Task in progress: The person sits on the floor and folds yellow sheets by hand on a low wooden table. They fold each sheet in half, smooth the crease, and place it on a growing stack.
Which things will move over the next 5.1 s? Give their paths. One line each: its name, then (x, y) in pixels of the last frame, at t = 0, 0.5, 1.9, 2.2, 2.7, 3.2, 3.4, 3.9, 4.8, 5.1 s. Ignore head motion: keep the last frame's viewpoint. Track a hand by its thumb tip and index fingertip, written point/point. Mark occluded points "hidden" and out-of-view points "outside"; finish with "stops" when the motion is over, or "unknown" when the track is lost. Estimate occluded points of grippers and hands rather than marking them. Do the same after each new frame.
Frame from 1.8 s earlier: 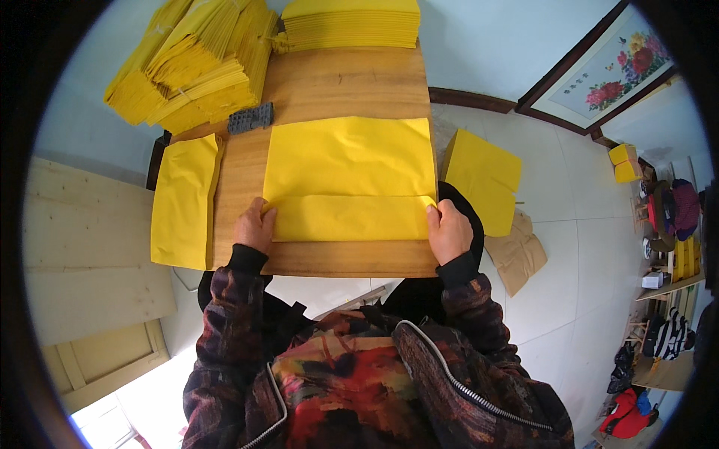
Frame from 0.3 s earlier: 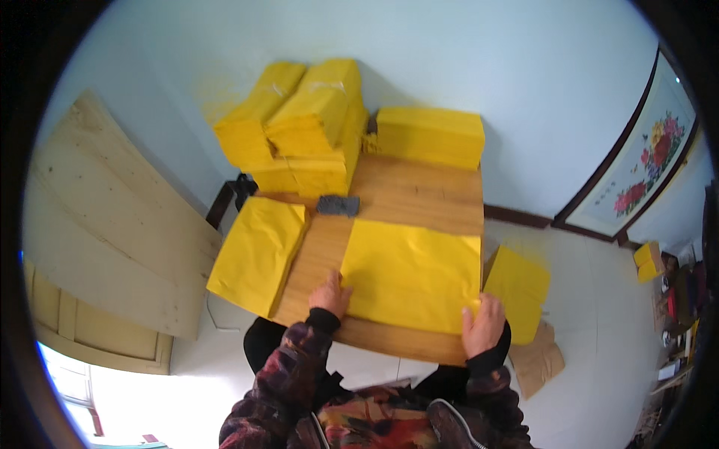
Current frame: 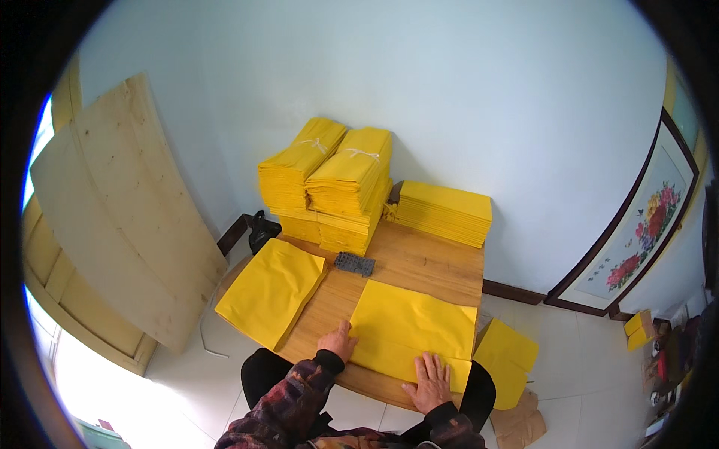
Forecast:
left hand: (357, 337)/(347, 325) (353, 339)/(343, 329) (408, 382)/(414, 358) (398, 384)/(400, 350) (331, 341)/(322, 331) (333, 346)/(329, 330) (332, 348)/(329, 329) (332, 349)/(332, 330) (331, 351)/(341, 338) (333, 351)/(342, 335)
right hand: (403, 385)/(418, 358) (424, 389)/(445, 361) (420, 386)/(444, 359) (415, 386)/(442, 357) (461, 377)/(470, 371) (457, 381)/(468, 372) (456, 380)/(468, 373) (455, 372)/(467, 356) (457, 379)/(462, 380) (466, 375)/(473, 376)

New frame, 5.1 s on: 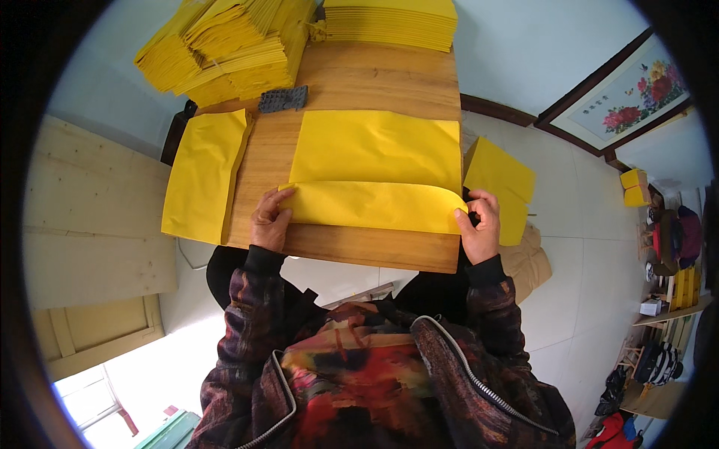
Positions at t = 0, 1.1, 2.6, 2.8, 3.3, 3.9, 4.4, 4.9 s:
yellow sheet with folded flap: (377, 171) (376, 171) (374, 169) (373, 169) (377, 171) (374, 169) (366, 184) (369, 182)
left hand: (289, 215)/(292, 192) (288, 207)/(294, 187) (398, 227)/(399, 198) (401, 239)/(389, 194) (338, 232)/(313, 196) (337, 229)/(313, 193) (320, 261)/(320, 231) (419, 287)/(434, 253)
right hand: (459, 212)/(468, 213) (454, 204)/(463, 210) (408, 235)/(430, 197) (412, 235)/(433, 198) (332, 248)/(340, 203) (412, 218)/(434, 180) (392, 254)/(396, 227) (423, 160)/(418, 142)

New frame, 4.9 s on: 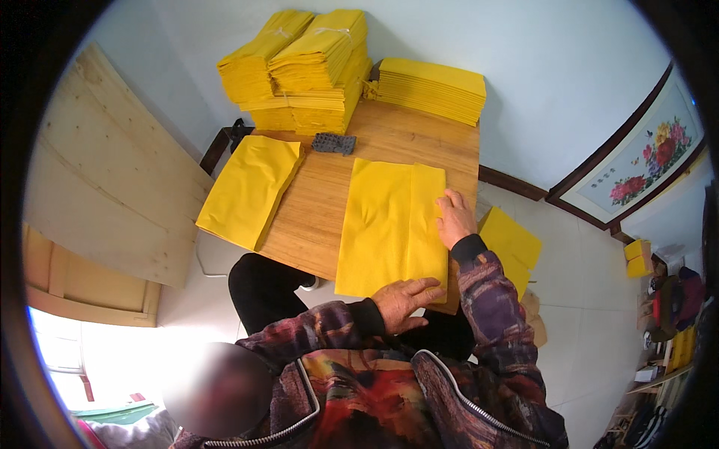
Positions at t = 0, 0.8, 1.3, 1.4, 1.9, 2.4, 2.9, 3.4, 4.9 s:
yellow sheet with folded flap: (393, 228) (395, 240) (393, 252) stops
left hand: (422, 323)/(440, 294) (370, 288)/(376, 244) (340, 299)/(342, 259) (333, 305)/(341, 264) (346, 252)/(354, 226) (359, 248)/(356, 216) (360, 248)/(356, 215) unknown
right hand: (441, 218)/(439, 202) (423, 222)/(416, 204) (433, 307)/(444, 280) (434, 313)/(445, 282) (467, 260)/(476, 240) (458, 264)/(462, 239) (462, 251)/(460, 242) (461, 251)/(462, 247) (422, 245)/(437, 215)

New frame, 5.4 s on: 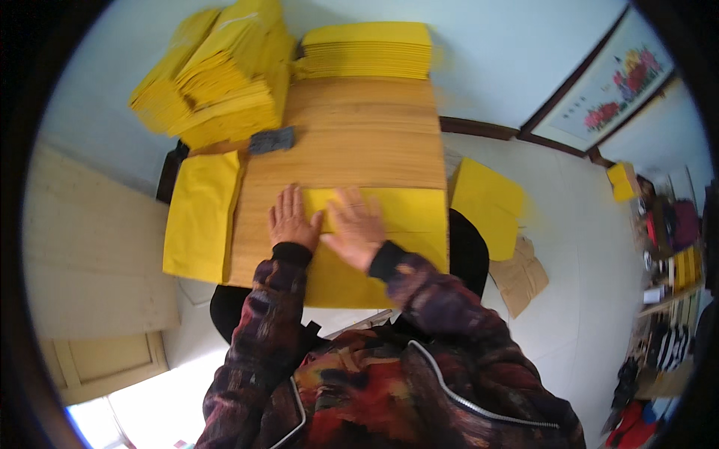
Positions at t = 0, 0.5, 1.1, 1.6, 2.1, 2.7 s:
left hand: (318, 214)/(296, 187) (318, 211)/(295, 186) (308, 211)/(291, 183) (348, 249)/(335, 210) (297, 307)/(304, 272) (290, 292)/(292, 281)
right hand: (325, 239)/(333, 202) (414, 215)/(440, 185) (416, 214)/(430, 185) (394, 221)/(402, 190) (437, 306)/(435, 265) (446, 285)/(441, 275)

